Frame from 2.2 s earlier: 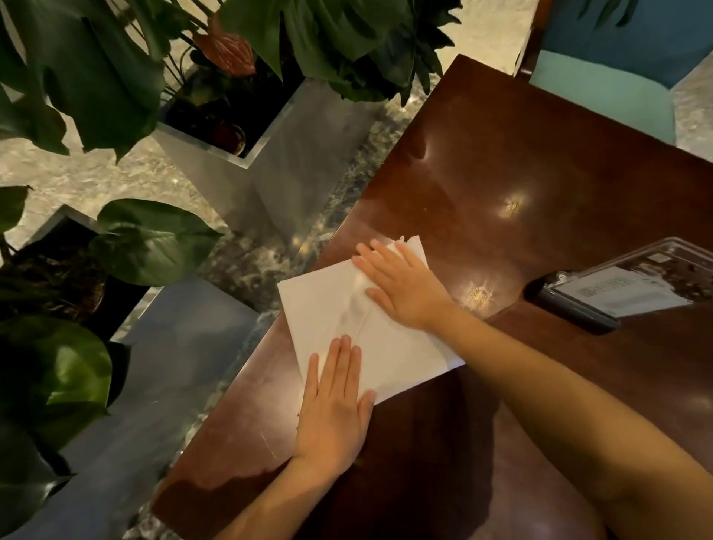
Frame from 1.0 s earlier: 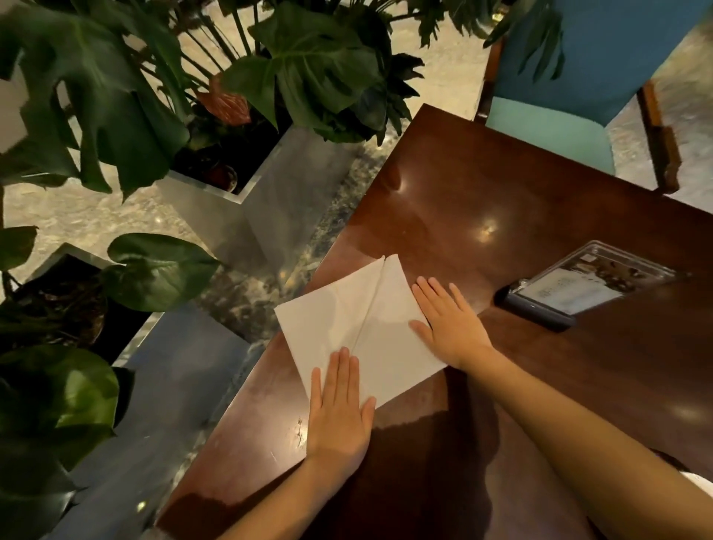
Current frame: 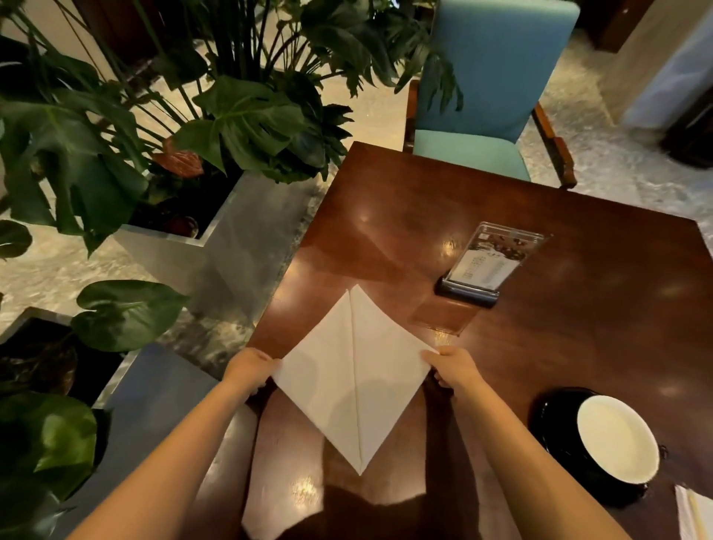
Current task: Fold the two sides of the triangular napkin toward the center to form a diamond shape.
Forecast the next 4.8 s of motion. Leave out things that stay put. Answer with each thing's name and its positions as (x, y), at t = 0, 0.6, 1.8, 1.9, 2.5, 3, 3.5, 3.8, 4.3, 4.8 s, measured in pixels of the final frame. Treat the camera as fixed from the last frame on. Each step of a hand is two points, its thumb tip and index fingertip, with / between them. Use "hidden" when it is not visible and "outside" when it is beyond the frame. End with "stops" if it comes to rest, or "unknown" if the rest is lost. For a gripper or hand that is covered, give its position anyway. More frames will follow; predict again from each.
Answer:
white cloth napkin: (354, 371) (364, 388) (367, 347) (365, 362) (364, 374) (362, 377) (363, 379) (360, 371) (359, 367) (356, 363)
left hand: (281, 360)/(273, 366) (293, 388)/(292, 397) (292, 358)/(289, 361) (290, 386)/(286, 388) (338, 351)/(334, 349) (347, 352)/(353, 346) (352, 353)/(348, 332) (295, 364)/(305, 355) (288, 397)/(288, 383) (286, 387)/(282, 391)
right hand: (423, 352)/(426, 364) (432, 358)/(432, 367) (446, 361)/(448, 368) (443, 385)/(444, 391) (395, 344)/(390, 348) (381, 339)/(376, 338) (355, 338)/(361, 332) (358, 330)/(357, 329) (365, 322)/(362, 324) (352, 319)/(349, 321)

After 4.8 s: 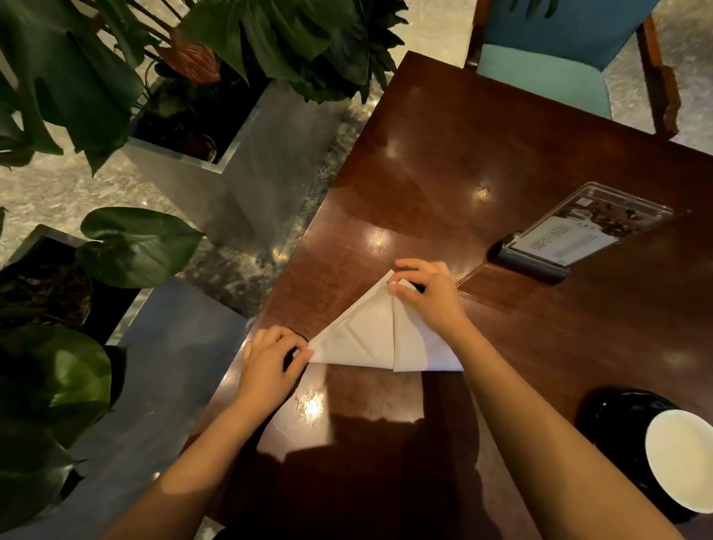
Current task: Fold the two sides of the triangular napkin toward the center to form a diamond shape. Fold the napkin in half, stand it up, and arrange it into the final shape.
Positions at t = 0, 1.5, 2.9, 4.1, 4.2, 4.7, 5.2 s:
left hand: (310, 349)/(305, 352) (390, 353)/(392, 317) (424, 335)/(430, 303) (388, 280)/(400, 255) (395, 278)/(399, 256) (393, 284)/(389, 272) (383, 297)/(383, 285)
right hand: (390, 283)/(386, 283) (398, 271)/(396, 250) (430, 342)/(430, 312) (431, 344)/(428, 307) (431, 343)/(428, 306) (460, 341)/(471, 338) (491, 312)/(495, 317)

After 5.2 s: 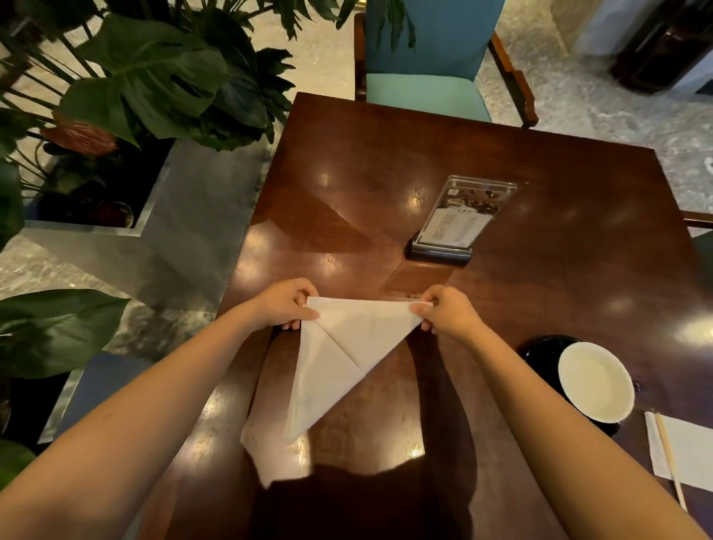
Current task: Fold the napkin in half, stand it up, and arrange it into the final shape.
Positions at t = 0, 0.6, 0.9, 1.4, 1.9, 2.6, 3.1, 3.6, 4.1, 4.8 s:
white cloth napkin: (341, 344) (348, 349) (344, 372) (339, 371) (346, 358) (336, 355) (349, 356) (333, 359) stops
left hand: (317, 315)/(314, 304) (303, 326)/(309, 319) (293, 329)/(307, 327) (288, 328)/(306, 329) (300, 378)/(303, 357) (382, 372)/(378, 342) (327, 351)/(323, 321) (317, 345)/(316, 318) (306, 344)/(304, 317) (364, 345)/(359, 316)
right hand: (413, 303)/(418, 307) (397, 300)/(393, 297) (368, 415)/(364, 413) (328, 440)/(344, 429) (406, 380)/(400, 380) (393, 376)/(400, 379) (400, 373)/(400, 380) (341, 321)/(337, 296) (360, 355)/(361, 328) (377, 360)/(374, 334)

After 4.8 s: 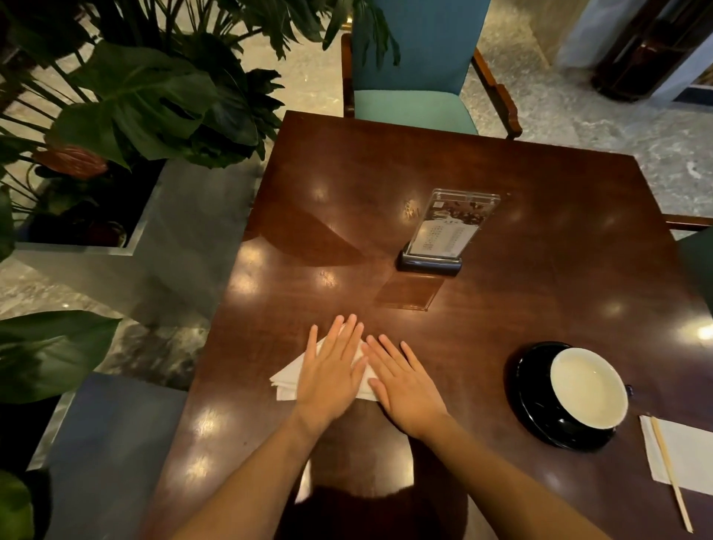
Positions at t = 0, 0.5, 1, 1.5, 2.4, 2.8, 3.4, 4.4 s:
white cloth napkin: (334, 373) (339, 371) (353, 379) (334, 392) (453, 383) (445, 379) (452, 383) (452, 391)
left hand: (360, 358)/(354, 329) (307, 368)/(306, 350) (339, 366)/(329, 369) (315, 366)/(306, 372) (454, 420)/(438, 410) (469, 459)/(450, 445) (463, 451)/(450, 443) (461, 453)/(448, 460)
right hand: (372, 373)/(369, 346) (370, 374)/(372, 342) (353, 364)/(347, 321) (370, 411)/(369, 403) (466, 339)/(458, 336) (442, 329)/(426, 321) (480, 337)/(467, 336) (486, 340)/(465, 337)

